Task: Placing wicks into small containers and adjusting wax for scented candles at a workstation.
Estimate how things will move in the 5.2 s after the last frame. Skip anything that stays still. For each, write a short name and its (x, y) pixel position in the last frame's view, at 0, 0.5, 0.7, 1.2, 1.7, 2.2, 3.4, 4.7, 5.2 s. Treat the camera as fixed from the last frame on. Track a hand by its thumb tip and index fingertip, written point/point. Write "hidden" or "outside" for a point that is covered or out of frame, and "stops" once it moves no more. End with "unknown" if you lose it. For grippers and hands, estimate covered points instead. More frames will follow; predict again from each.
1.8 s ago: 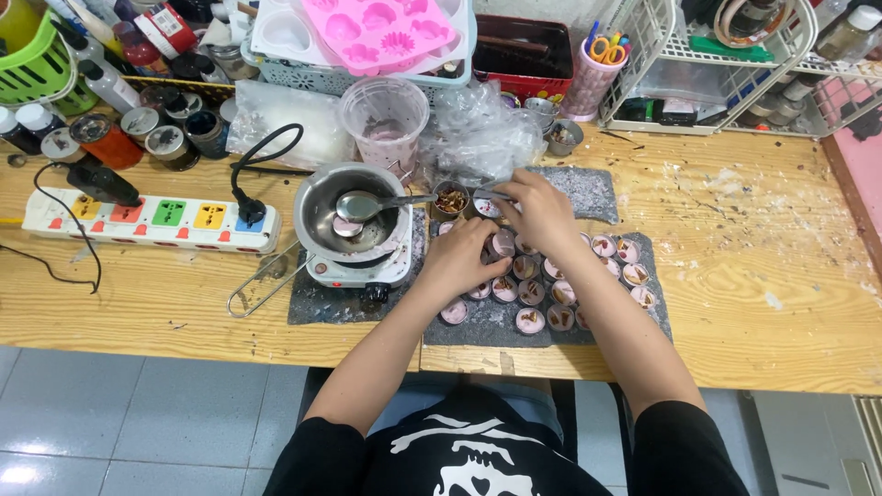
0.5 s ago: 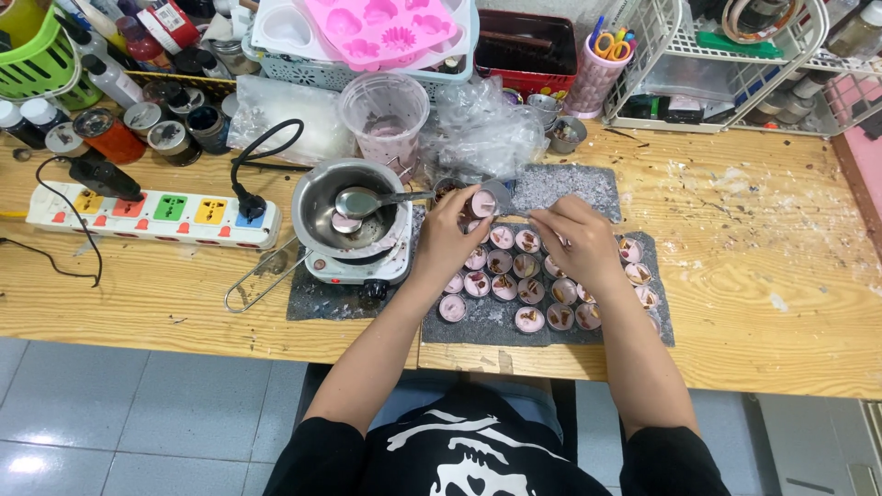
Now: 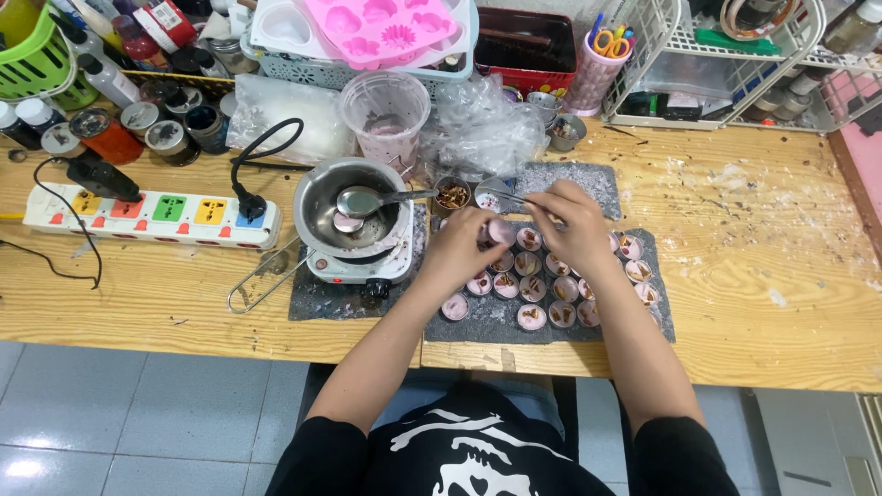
metal tweezers: (515, 200) (506, 200) (508, 199) (502, 204) hidden hidden (489, 212) hidden (495, 205)
pink tealight candle: (500, 231) (512, 246) (512, 246) (528, 273) (532, 284) stops
left hand: (509, 244)/(494, 220) (514, 263)/(506, 231) (514, 265)/(505, 234) (523, 292)/(523, 258) (521, 303)/(530, 267) stops
right hand: (529, 208)/(527, 196) (504, 207)/(502, 194) (507, 207)/(507, 193) (508, 210)/(508, 200) (491, 215)/(497, 216) (498, 208)/(502, 205) (486, 217)/(491, 212) (505, 224)/(501, 218) (500, 211)/(500, 200)

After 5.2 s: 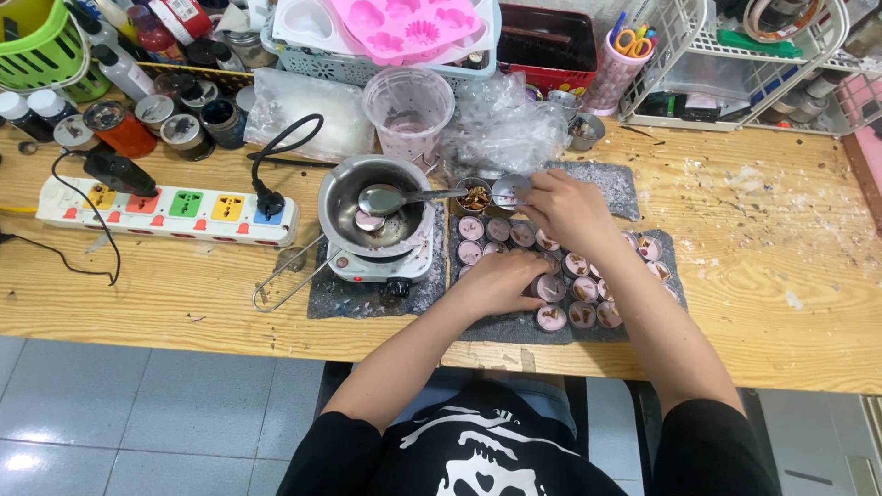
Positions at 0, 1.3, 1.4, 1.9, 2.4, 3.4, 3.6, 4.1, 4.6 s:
metal tweezers: (515, 204) (525, 191) (524, 192) (523, 192) (522, 191) (568, 196) (568, 205) (567, 201) (581, 198)
pink tealight candle: hidden (521, 238) (518, 236) (517, 231) (510, 230) (508, 231) (521, 246) (505, 318) (502, 316)
left hand: (541, 306)/(545, 272) (529, 260)/(510, 227) (526, 251)/(504, 222) (524, 245)/(500, 218) (517, 244)/(494, 219) (517, 247)/(494, 220) (523, 262)/(509, 230) (504, 338)/(508, 304) (515, 307)/(497, 274)
right hand: (521, 211)/(521, 199) (530, 202)/(529, 183) (530, 202)/(528, 182) (529, 204)/(525, 185) (538, 203)/(528, 186) (575, 199)/(578, 196) (567, 207)/(569, 203) (568, 204)/(569, 197) (573, 199)/(574, 190)

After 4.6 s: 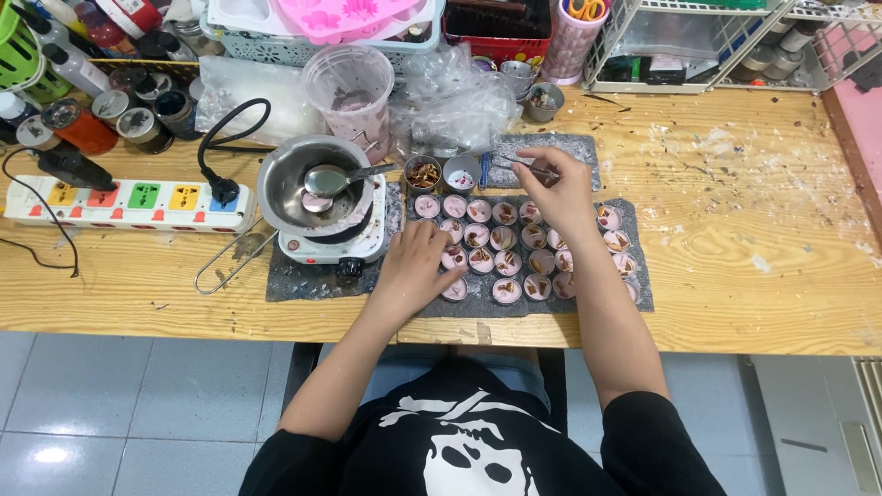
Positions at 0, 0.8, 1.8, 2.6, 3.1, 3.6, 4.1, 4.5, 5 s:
metal tweezers: (525, 164) (547, 161) (502, 184) (512, 181) (510, 180) (505, 183) (522, 173) (477, 164) (472, 167)
pink tealight candle: (455, 205) (458, 205) (453, 186) (453, 187) (453, 186) (455, 192) (452, 187) (481, 213) (482, 212)
left hand: (466, 278)/(448, 246) (454, 199)/(445, 193) (447, 186)/(442, 173) (449, 184)/(443, 175) (449, 185)/(441, 179) (449, 186)/(443, 178) (446, 184)/(440, 179) (476, 222)/(472, 211) (479, 221)/(471, 212)
right hand: (517, 166)/(519, 157) (535, 154)/(535, 159) (494, 189)/(495, 180) (502, 185)/(500, 182) (505, 182)/(503, 177) (498, 187)/(496, 180) (512, 173)/(512, 173) (466, 166)/(466, 163) (465, 172)/(468, 165)

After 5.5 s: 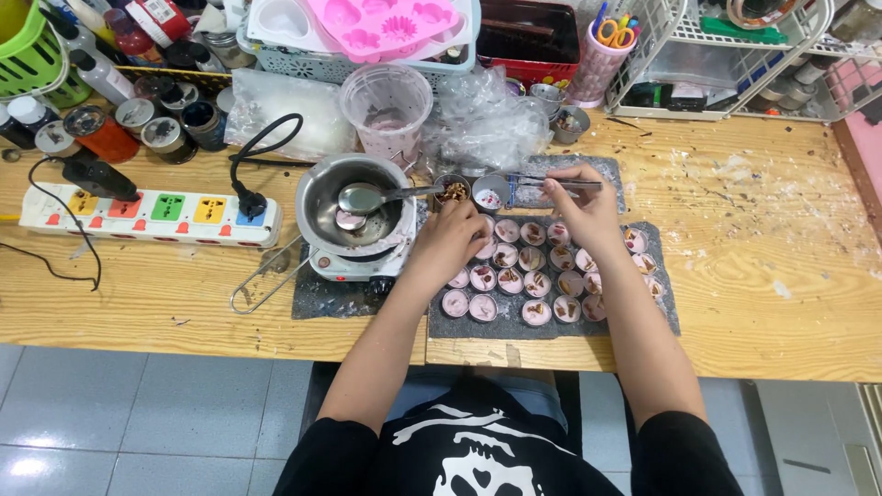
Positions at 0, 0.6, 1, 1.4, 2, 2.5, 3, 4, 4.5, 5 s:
metal tweezers: (554, 182) (562, 187) (560, 193) (562, 193) (591, 183) (548, 225) (541, 219) (502, 195) (567, 188) (535, 218)
pink tealight candle with petals: (482, 277) (482, 277) (489, 280) (486, 281) (508, 188) (498, 196) (498, 197) (517, 247) (498, 202) (499, 201)
left hand: (485, 242)/(480, 233) (477, 252)/(476, 245) (482, 297)/(489, 268) (474, 296)/(491, 266) (514, 209)/(505, 171) (506, 212)/(494, 176) (505, 212)/(494, 179) (520, 268)/(512, 235) (504, 222)/(498, 188) (508, 217)/(492, 185)
right hand: (548, 184)/(551, 179) (556, 192)/(558, 185) (551, 198)/(553, 189) (552, 198)/(553, 190) (583, 180)/(587, 177) (533, 220)/(551, 213) (530, 217)/(547, 216) (494, 205)/(497, 192) (559, 190)/(573, 188) (525, 219)/(538, 216)

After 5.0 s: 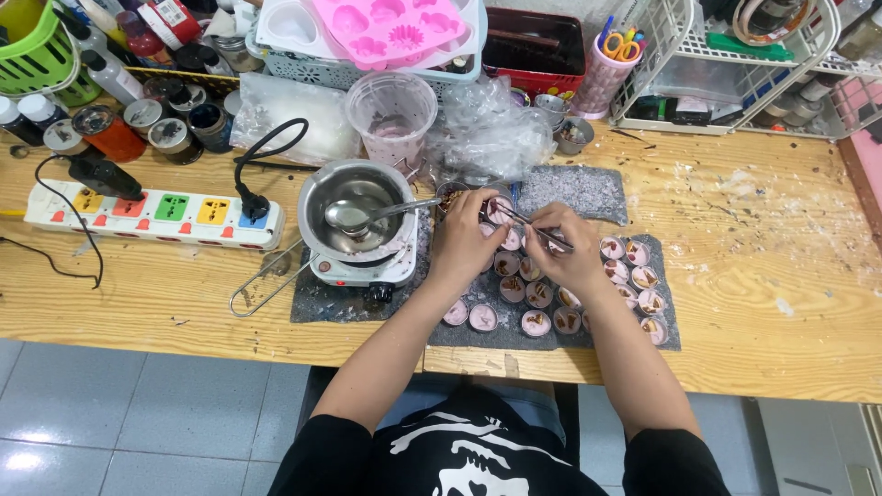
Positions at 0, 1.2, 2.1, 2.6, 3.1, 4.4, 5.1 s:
metal tweezers: (535, 227) (495, 201) (502, 211) (523, 209) (520, 197) (371, 205) (405, 207)
metal spoon: (372, 214) (372, 214) (372, 214) (372, 214) (372, 214) (340, 211) (338, 211)
pink tealight candle with petals: (499, 209) (516, 251) (503, 280) (486, 288) stops
left hand: (508, 225)/(493, 193) (519, 269)/(501, 238) (499, 299)/(505, 267) (474, 302)/(492, 273) (483, 271)/(486, 244) (315, 204)/(305, 188) (305, 201)/(294, 186)
right hand: (525, 228)/(538, 225) (491, 209)/(492, 195) (499, 219)/(499, 205) (512, 214)/(516, 203) (518, 206)/(522, 195) (385, 213)/(381, 200) (418, 203)/(414, 195)

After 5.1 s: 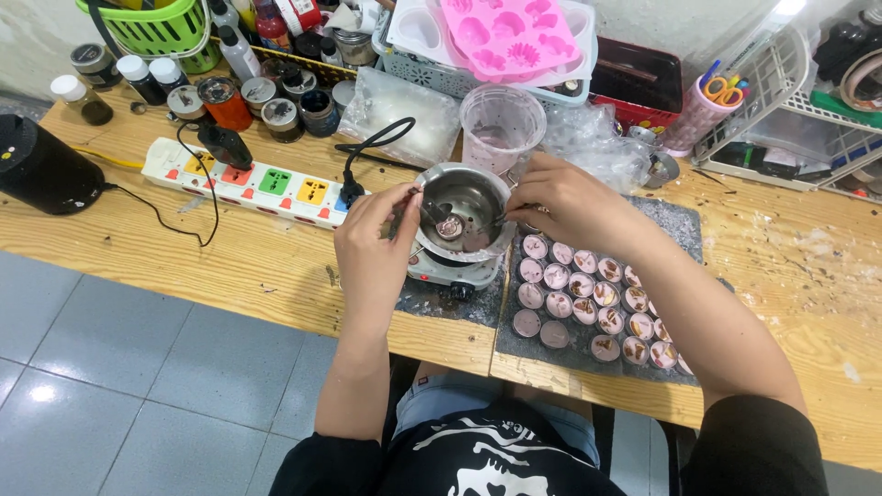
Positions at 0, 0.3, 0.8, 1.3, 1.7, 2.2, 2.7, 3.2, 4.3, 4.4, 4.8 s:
metal tweezers: (500, 220) (473, 206) (495, 211) (489, 215) (476, 207) (497, 219) (520, 252) (527, 256) (513, 247) (517, 252) (532, 259)
small metal tealight cup: (449, 227) (446, 225) (470, 219) (456, 225) (456, 233) (475, 228) (484, 234) (458, 237) (483, 232) (486, 234) (466, 230)
right hand: (514, 219)/(511, 210) (478, 211)/(483, 199) (511, 223)/(512, 214) (500, 221)/(505, 210) (480, 209)/(482, 192) (513, 237)/(518, 234) (542, 277)/(543, 283) (536, 276)/(549, 283) (528, 269)/(537, 274) (532, 274)/(540, 280) (542, 278)/(548, 282)

